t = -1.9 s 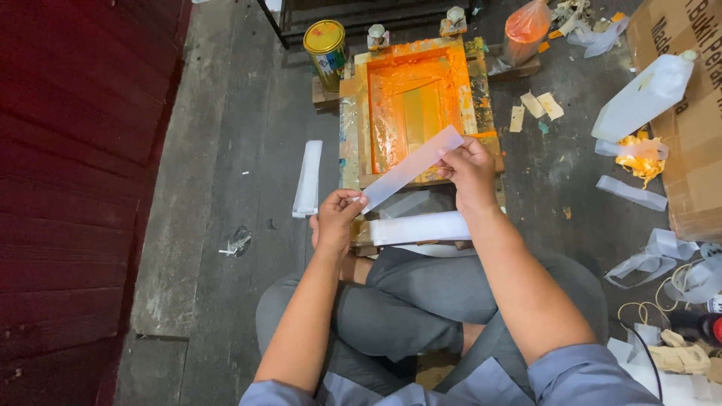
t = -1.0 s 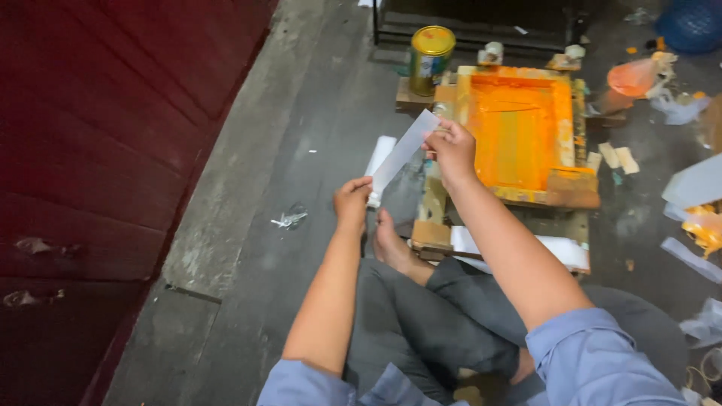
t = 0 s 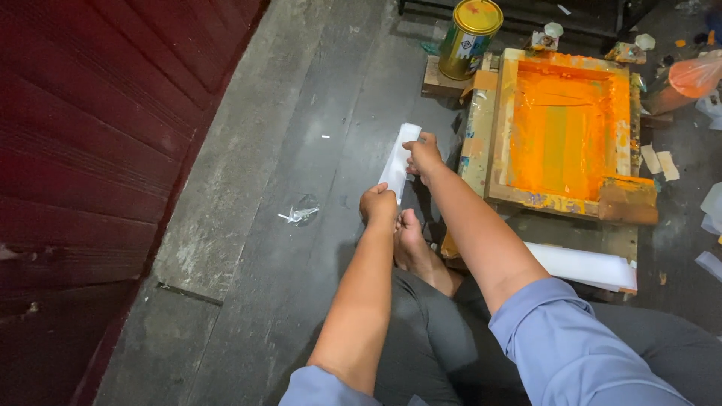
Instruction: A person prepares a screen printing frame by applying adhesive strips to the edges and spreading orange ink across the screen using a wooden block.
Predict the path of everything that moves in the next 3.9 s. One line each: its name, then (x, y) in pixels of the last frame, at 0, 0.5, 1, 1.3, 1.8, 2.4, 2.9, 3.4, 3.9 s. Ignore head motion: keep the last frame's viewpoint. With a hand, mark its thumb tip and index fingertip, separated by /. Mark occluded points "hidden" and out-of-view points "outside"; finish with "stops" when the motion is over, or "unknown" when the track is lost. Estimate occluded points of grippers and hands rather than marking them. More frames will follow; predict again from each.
translucent plastic strip: (398, 161) (401, 167) (405, 168) (421, 166) stops
translucent plastic strip: hidden hidden hidden hidden (572, 266) (567, 261) (610, 222) (603, 201) (603, 192)
left hand: (386, 195)/(384, 185) (393, 195)/(382, 189) (399, 192)/(386, 185) (509, 223)/(512, 217) (540, 264)/(540, 239) (535, 263)/(533, 239) (545, 232)/(550, 223) (533, 233)/(527, 222) (538, 232)/(529, 223)
right hand: (406, 143)/(421, 138) (399, 156)/(411, 140) (510, 231)/(503, 207) (599, 246)/(594, 239) (585, 277)/(576, 253) (589, 272)/(588, 253) (641, 226)/(641, 219) (615, 206)/(616, 198) (550, 234)/(568, 213)

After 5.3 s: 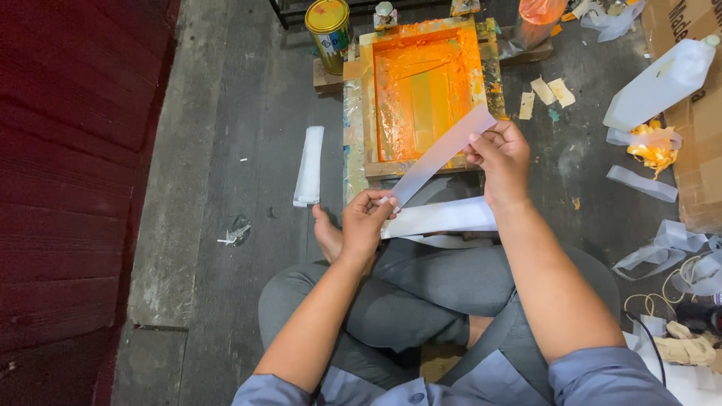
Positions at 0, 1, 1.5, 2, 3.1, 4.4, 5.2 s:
translucent plastic strip: (438, 157) (436, 161) (433, 160) (419, 159) (426, 127) (432, 152) hidden
wooden screen printing frame with orange ink: (424, 98) (424, 98) (429, 85) (426, 57) (425, 59) (428, 74) (428, 102)
wooden block squeegee: hidden (488, 139) (508, 100) (509, 45) (507, 51) (502, 88) (491, 145)
left hand: (395, 202)/(392, 195) (393, 202)/(389, 194) (383, 203)/(380, 195) (383, 207)/(381, 198) (424, 170)/(423, 156) (357, 186)/(353, 176) (365, 184)/(358, 177)
right hand: (471, 136)/(483, 127) (462, 173)/(466, 144) (470, 146)/(483, 132) (483, 84)/(494, 46) (480, 89)/(491, 54) (482, 133)/(486, 97) (474, 179)/(469, 149)

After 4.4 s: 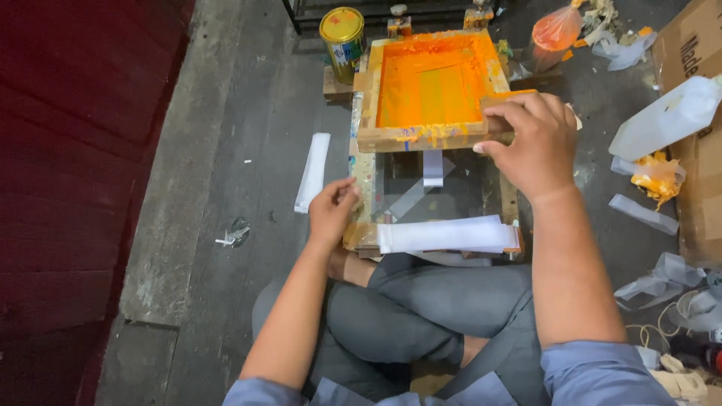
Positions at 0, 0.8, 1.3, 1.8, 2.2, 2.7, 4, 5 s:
wooden screen printing frame with orange ink: (434, 88) (433, 115) stops
wooden block squeegee: (505, 107) (490, 162) (458, 101) (424, 110) (427, 152) (424, 170) (412, 134) (426, 106)
right hand: (483, 150)/(489, 115) (472, 194)/(469, 165) (447, 107)/(453, 97) (418, 114)/(409, 110) (428, 156)/(418, 155) (403, 172)/(414, 177) (394, 127)/(410, 131) (423, 117)/(413, 104)

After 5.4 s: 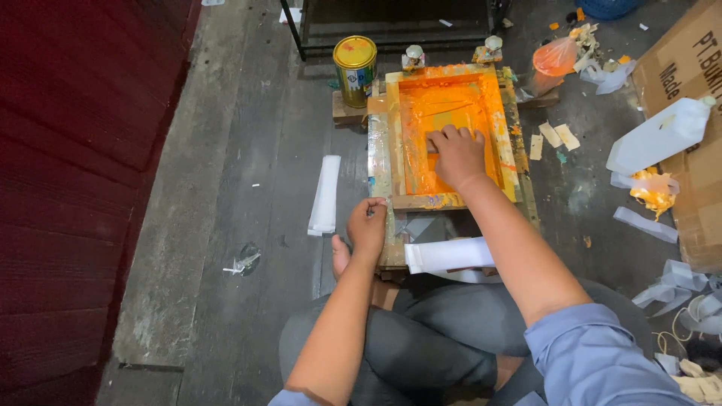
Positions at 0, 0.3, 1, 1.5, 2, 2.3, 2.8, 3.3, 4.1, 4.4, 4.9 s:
wooden block squeegee: (447, 142) (452, 168) (450, 134) (451, 162) (454, 161) (447, 137) (457, 185) (454, 133) (459, 180) (449, 140) (454, 185)
right hand: (445, 158)/(433, 144) (451, 179)/(440, 175) (448, 139)/(433, 133) (451, 170)/(439, 168) (453, 165)/(443, 162) (444, 150)/(432, 137) (457, 191)/(451, 194) (453, 143)/(444, 138) (460, 180)/(452, 184) (452, 153)/(438, 137) (456, 188)/(450, 189)

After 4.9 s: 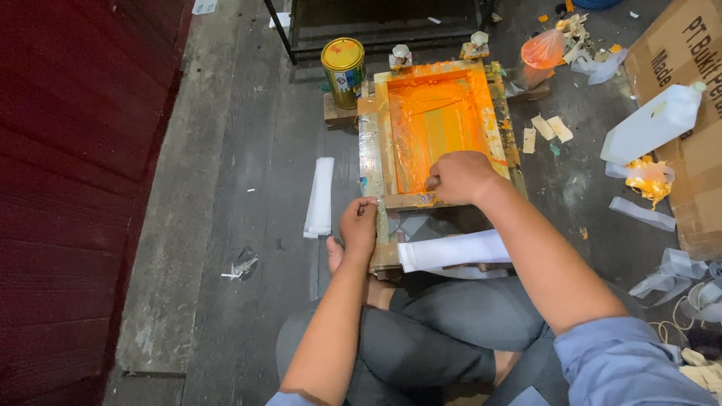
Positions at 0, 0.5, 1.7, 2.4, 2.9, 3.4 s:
wooden block squeegee: (444, 183) (451, 187) (513, 153) (486, 183) stops
right hand: (446, 186)/(440, 187) (459, 194)/(447, 182) (522, 160)/(512, 146) (490, 208)/(483, 176) (491, 200)/(482, 177) (490, 202)/(483, 185)

